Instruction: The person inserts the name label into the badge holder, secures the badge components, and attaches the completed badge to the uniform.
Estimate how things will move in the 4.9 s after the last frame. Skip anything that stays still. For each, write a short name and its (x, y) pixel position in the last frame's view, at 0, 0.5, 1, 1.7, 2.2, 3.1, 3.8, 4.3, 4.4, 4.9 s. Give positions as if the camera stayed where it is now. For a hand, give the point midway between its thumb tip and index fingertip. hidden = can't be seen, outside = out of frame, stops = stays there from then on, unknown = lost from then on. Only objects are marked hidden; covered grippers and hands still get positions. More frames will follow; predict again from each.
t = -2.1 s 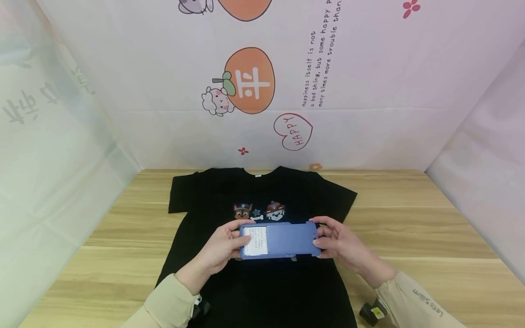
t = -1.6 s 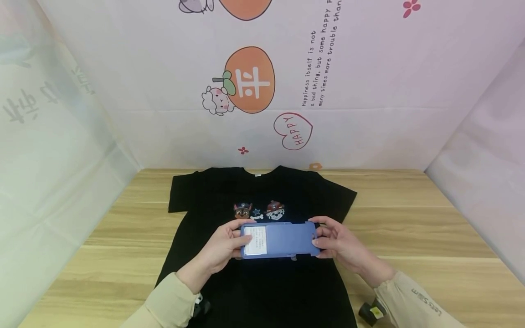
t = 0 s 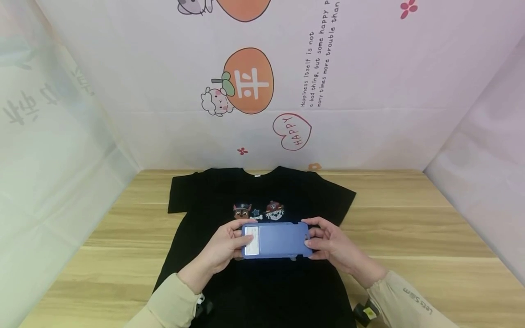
blue badge holder: (276, 241) (276, 240) (275, 240) (275, 239) (275, 241) (277, 241) (276, 245) (267, 242) (266, 242) (254, 239)
left hand: (261, 229) (261, 229) (261, 229) (262, 228) (265, 229) (268, 230) (268, 233) (258, 231) (256, 231) (245, 229)
right hand: (308, 231) (306, 231) (303, 231) (302, 229) (300, 231) (302, 231) (301, 235) (299, 234) (301, 232) (299, 225)

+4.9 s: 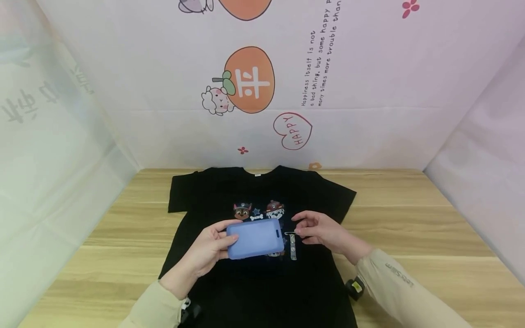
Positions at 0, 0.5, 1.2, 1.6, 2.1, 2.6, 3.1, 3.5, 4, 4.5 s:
right hand: (299, 225) (295, 223) (294, 229) (292, 230) (292, 236) (293, 240) (292, 242) (293, 241) (294, 232) (296, 224)

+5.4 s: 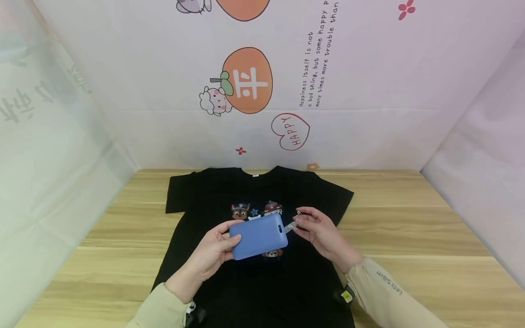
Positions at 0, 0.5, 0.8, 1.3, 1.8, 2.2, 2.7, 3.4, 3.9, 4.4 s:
blue badge holder: (258, 237) (259, 237) (259, 237) (260, 237) (259, 235) (259, 234) (277, 239) (272, 246) (275, 245) (277, 252)
badge strap clip with safety pin: (291, 225) (290, 224) (290, 224) (289, 224) (287, 223) (283, 219) (280, 222) stops
left hand: (249, 228) (249, 228) (250, 229) (250, 230) (250, 228) (252, 229) (251, 230) (273, 227) (279, 227) (283, 232)
right hand: (302, 215) (300, 215) (299, 216) (298, 214) (298, 212) (293, 208) (289, 209) (288, 212) (288, 212) (284, 212)

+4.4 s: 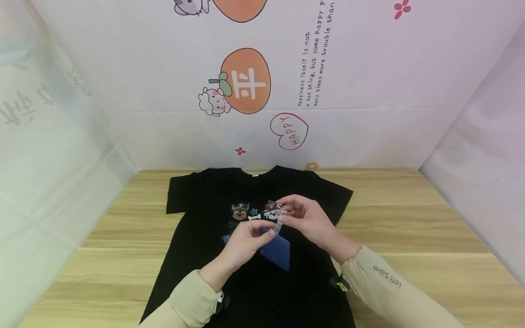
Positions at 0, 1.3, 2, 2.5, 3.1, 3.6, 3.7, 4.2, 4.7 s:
blue badge holder: (276, 251) (262, 262) (258, 269) (263, 268) (271, 255) (270, 257) (270, 258) (268, 260) (273, 255)
left hand: (282, 231) (285, 238) (282, 244) (287, 240) (287, 235) (283, 235) (283, 236) (284, 238) (292, 241)
right hand: (283, 211) (279, 218) (280, 221) (282, 220) (285, 217) (288, 220) (288, 220) (290, 230) (291, 224)

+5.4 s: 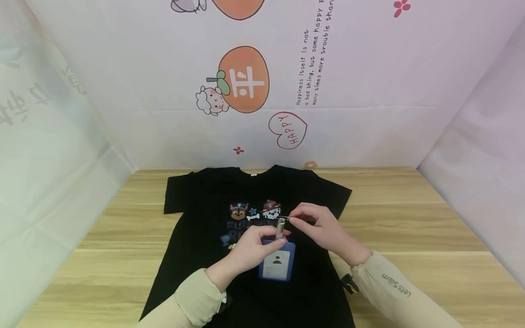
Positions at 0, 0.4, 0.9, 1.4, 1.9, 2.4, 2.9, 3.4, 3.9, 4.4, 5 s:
blue badge holder: (277, 261) (279, 262) (279, 262) (283, 267) (281, 273) (281, 274) (281, 268) (280, 265) stops
left hand: (293, 238) (286, 222) (285, 216) (282, 220) (282, 223) (282, 223) (283, 218) (281, 214) (280, 212) (282, 212) (285, 211)
right hand: (295, 221) (296, 221) (294, 221) (292, 222) (290, 225) (291, 224) (293, 223) (301, 213) (312, 194) (308, 195) (301, 204)

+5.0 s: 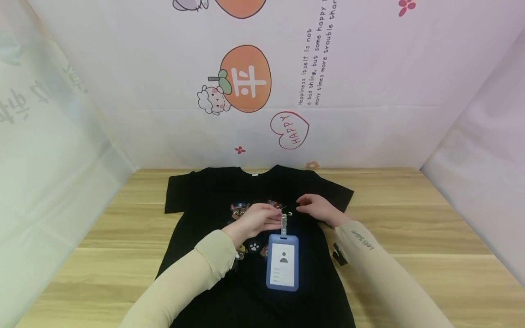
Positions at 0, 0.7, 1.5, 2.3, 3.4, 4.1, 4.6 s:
blue badge holder: (283, 262) (285, 259) (285, 256) (287, 253) stops

